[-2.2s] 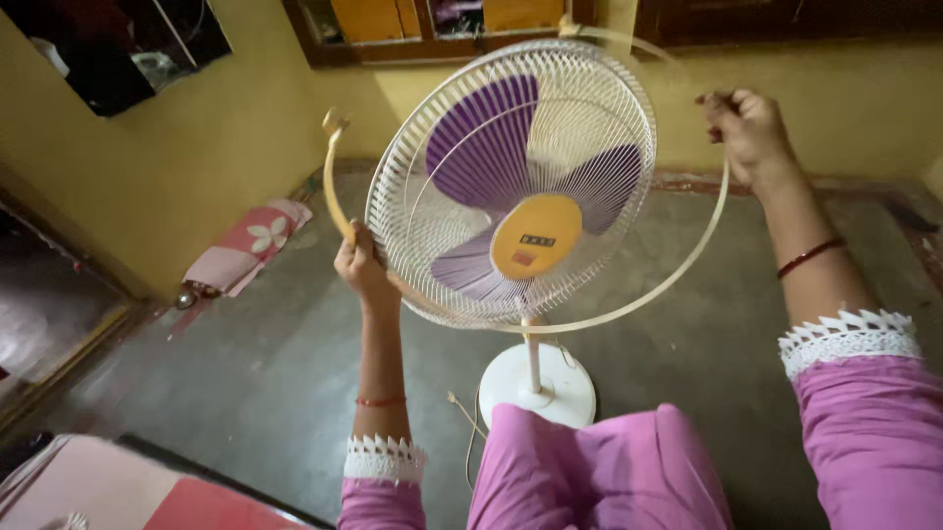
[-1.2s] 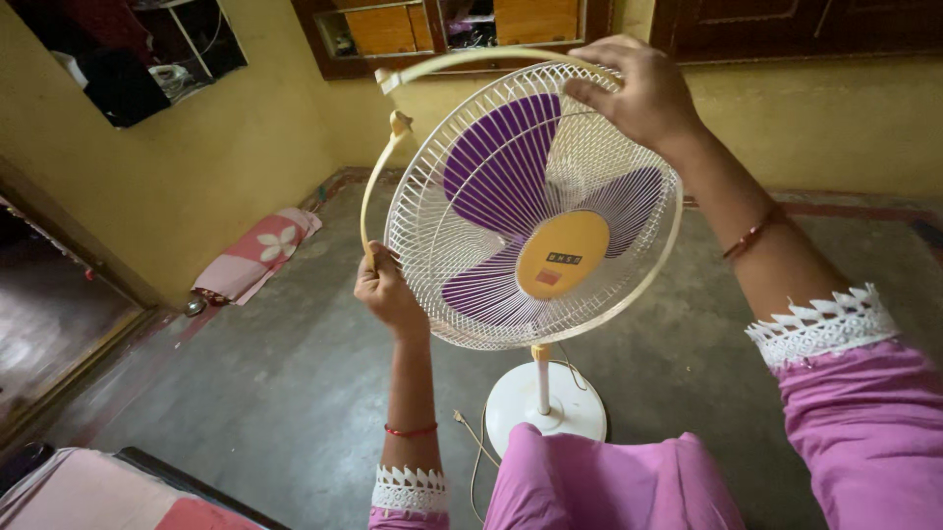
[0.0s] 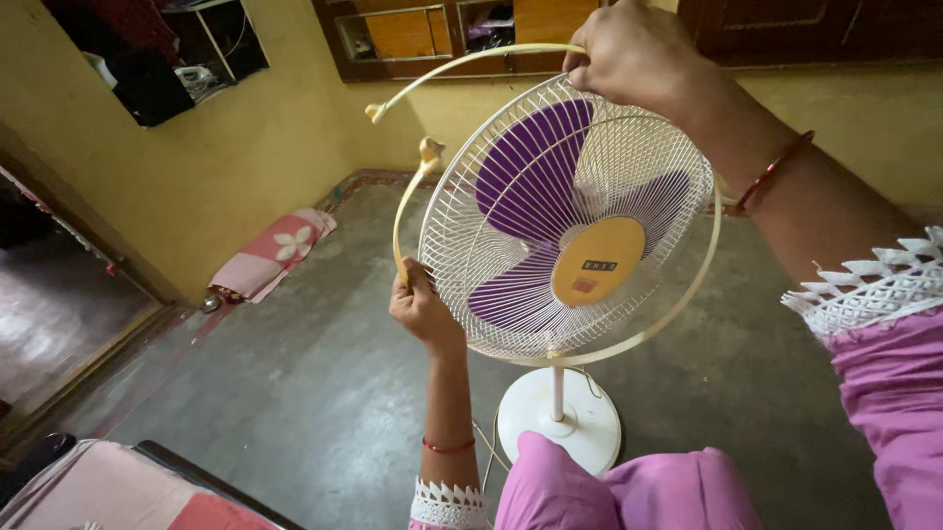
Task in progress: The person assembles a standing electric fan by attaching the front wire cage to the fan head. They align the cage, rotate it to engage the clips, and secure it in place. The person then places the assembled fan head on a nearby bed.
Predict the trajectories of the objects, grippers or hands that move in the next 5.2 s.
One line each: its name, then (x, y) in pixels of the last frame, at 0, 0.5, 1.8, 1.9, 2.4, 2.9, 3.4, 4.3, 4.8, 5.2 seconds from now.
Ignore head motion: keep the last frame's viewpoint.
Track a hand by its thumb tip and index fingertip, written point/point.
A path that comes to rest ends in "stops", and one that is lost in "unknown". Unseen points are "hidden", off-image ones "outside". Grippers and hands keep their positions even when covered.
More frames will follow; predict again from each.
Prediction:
white wire front cage with yellow hub: (584, 240) (587, 239) (581, 242) (581, 240) (579, 238) (573, 242) (568, 247) (570, 245) (568, 244) (560, 252)
cream plastic cage rim band: (670, 315) (673, 318) (697, 287) (696, 287) (707, 281) (696, 295) (696, 303) (691, 309) (682, 320) (684, 305)
left hand: (407, 260)/(432, 275) (412, 252)/(434, 265) (405, 279)/(417, 266) (413, 279)/(424, 271) (431, 307)/(432, 294) (422, 301)/(428, 278) (447, 293)/(424, 285) (441, 290)/(432, 291) (439, 300)/(440, 295) (417, 324)/(430, 308)
right hand: (573, 78)/(583, 66) (580, 76)/(575, 66) (565, 91)/(576, 85) (559, 87)/(579, 77) (558, 83)/(572, 78) (555, 84)/(580, 80) (561, 95)/(593, 85) (558, 91)/(595, 98) (562, 99)/(599, 99) (547, 100)/(566, 95)

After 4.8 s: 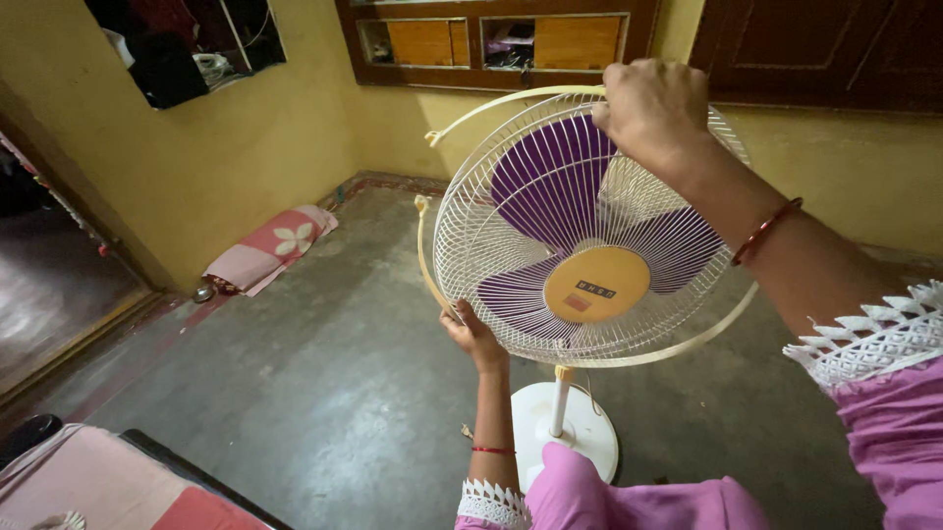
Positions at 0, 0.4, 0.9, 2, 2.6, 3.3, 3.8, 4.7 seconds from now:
white wire front cage with yellow hub: (592, 255) (587, 262) (568, 269) (556, 251) (608, 265) stops
cream plastic cage rim band: (704, 337) (710, 321) (718, 330) (680, 370) (671, 372) (645, 389) (648, 375) (652, 377)
left hand: (459, 303)/(457, 299) (437, 326)/(448, 310) (405, 333)/(427, 314) (397, 334)/(416, 309) (434, 284)/(456, 272) (437, 274)/(461, 273) (437, 277)/(462, 279) (438, 272)/(463, 269)
right hand: (598, 112)/(634, 114) (589, 112)/(606, 108) (803, 83)/(763, 115) (732, 307)/(724, 305) (704, 330)/(683, 334) (652, 369)/(649, 345) (737, 339)/(732, 338) (736, 320)/(728, 314)

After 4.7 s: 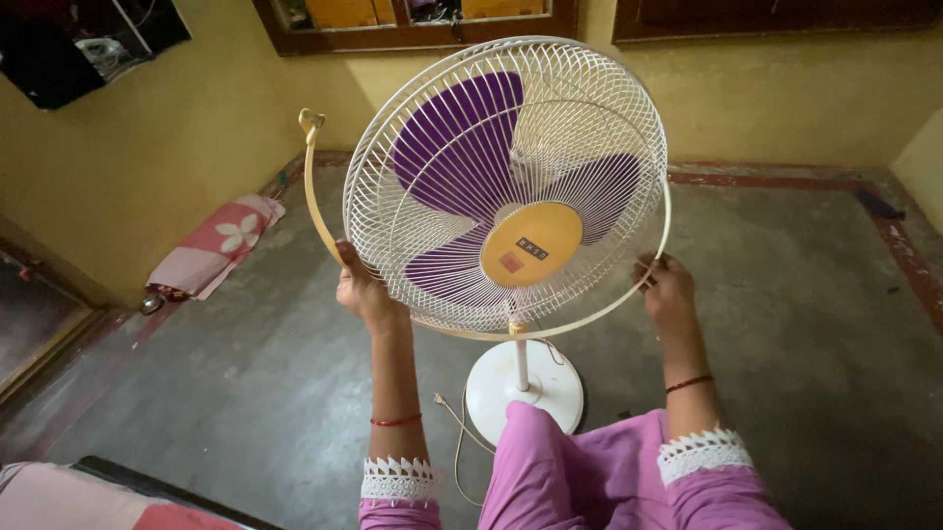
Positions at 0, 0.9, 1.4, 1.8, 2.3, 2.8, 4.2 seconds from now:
cream plastic cage rim band: (575, 324) (561, 335) (544, 333) (539, 338) (529, 341) stops
left hand: (339, 248)/(372, 241) (338, 239)/(370, 240) (342, 224)/(350, 231) (348, 210)/(353, 199) (364, 196)/(353, 177) (370, 163)/(366, 146) (392, 96)/(404, 91)
right hand: (656, 258)/(650, 253) (602, 281)/(587, 272) (587, 295)/(584, 288) (585, 297)/(582, 292) stops

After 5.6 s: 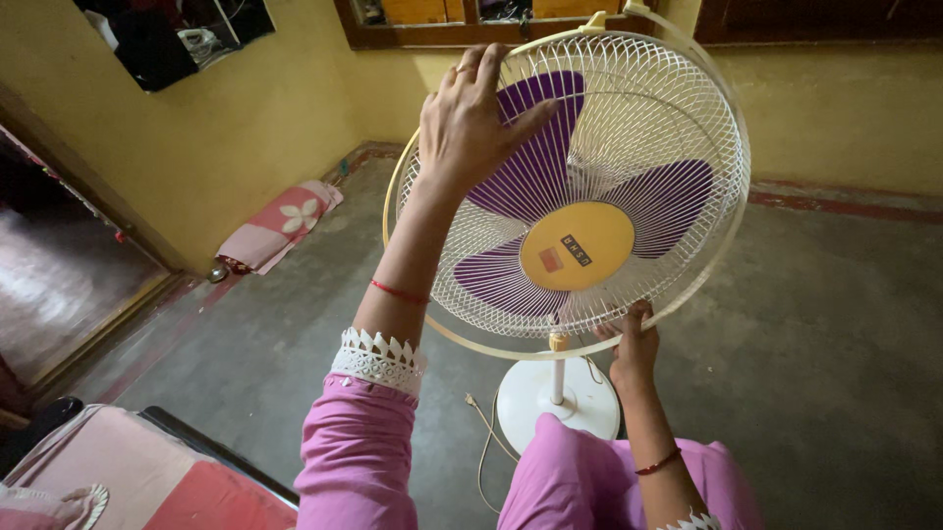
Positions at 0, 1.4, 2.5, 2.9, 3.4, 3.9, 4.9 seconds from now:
cream plastic cage rim band: (560, 353) (559, 357) (562, 361) (561, 362) (573, 329) (574, 328) (595, 322)
left hand: (555, 104)/(493, 31) (528, 58)/(518, 37) (519, 57)/(526, 47) (517, 54)/(517, 47) (511, 48)/(509, 49) (507, 50)/(495, 59) (506, 52)/(488, 63)

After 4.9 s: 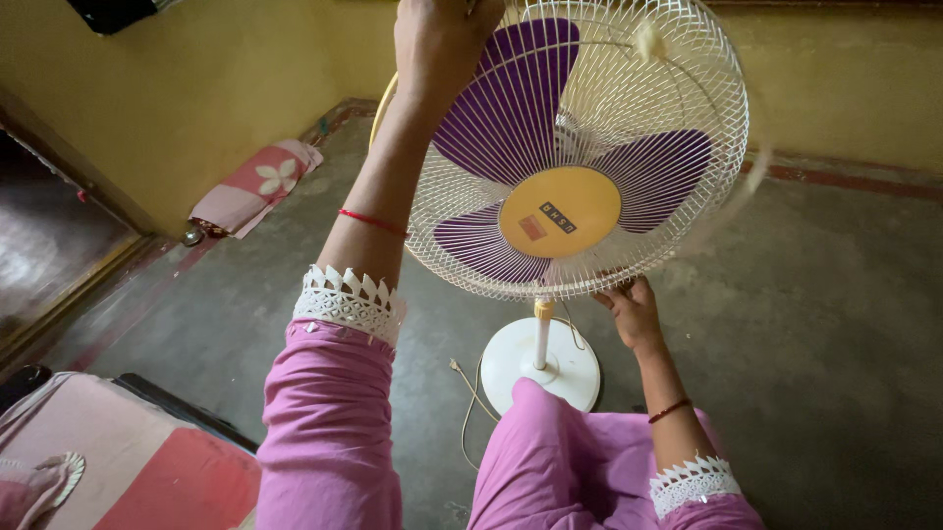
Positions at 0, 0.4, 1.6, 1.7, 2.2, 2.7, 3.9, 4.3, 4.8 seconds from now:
cream plastic cage rim band: (582, 290) (584, 291) (611, 284) (614, 282) (556, 303) (550, 298) (552, 294) (559, 296) (561, 299)
left hand: outside/(476, 6) outside/(476, 6) (476, 5)/outside (475, 5)/outside (470, 7)/outside (458, 12)/outside (460, 19)/(463, 4) (465, 14)/outside (461, 14)/outside
right hand: (607, 286)/(611, 270) (609, 285)/(615, 268) (704, 192)/(734, 158) (700, 172)/(746, 135) (655, 68)/(704, 8) (571, 26)/outside (562, 79)/outside (580, 58)/outside (580, 53)/outside

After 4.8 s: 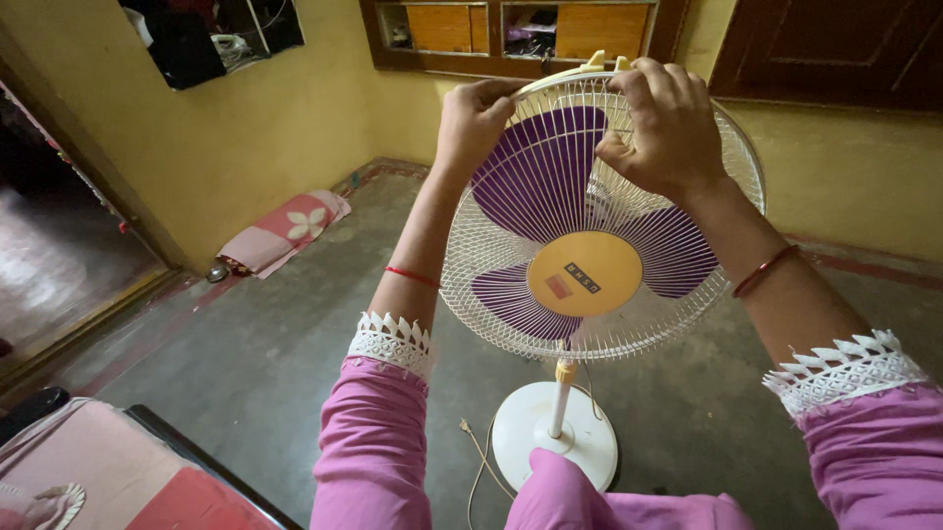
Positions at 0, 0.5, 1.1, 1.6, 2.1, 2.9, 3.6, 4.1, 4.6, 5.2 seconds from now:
white wire front cage with yellow hub: (589, 243) (590, 241) (585, 245) (586, 242) (575, 239) (582, 236) (574, 234) (582, 236) (587, 264) (465, 353)
cream plastic cage rim band: (582, 349) (583, 347) (579, 349) (604, 334) (676, 363) (676, 323) (658, 305) (647, 374) (721, 335) (444, 478)
left hand: (511, 96)/(521, 84) (519, 89)/(518, 79) (570, 82)/(573, 64) (453, 313)/(436, 287) (463, 341)/(477, 312) (512, 340)/(531, 312) (512, 339)/(531, 313) (518, 337)/(525, 322) (498, 347)/(526, 323) (385, 415)/(398, 383)
right hand: (611, 134)/(626, 85) (613, 132)/(632, 80) (608, 135)/(620, 73) (633, 127)/(609, 87) (622, 131)/(605, 88) (602, 135)/(585, 73) (644, 83)/(628, 70) (583, 92)/(626, 39) (570, 171)/(630, 114) (476, 340)/(530, 300)

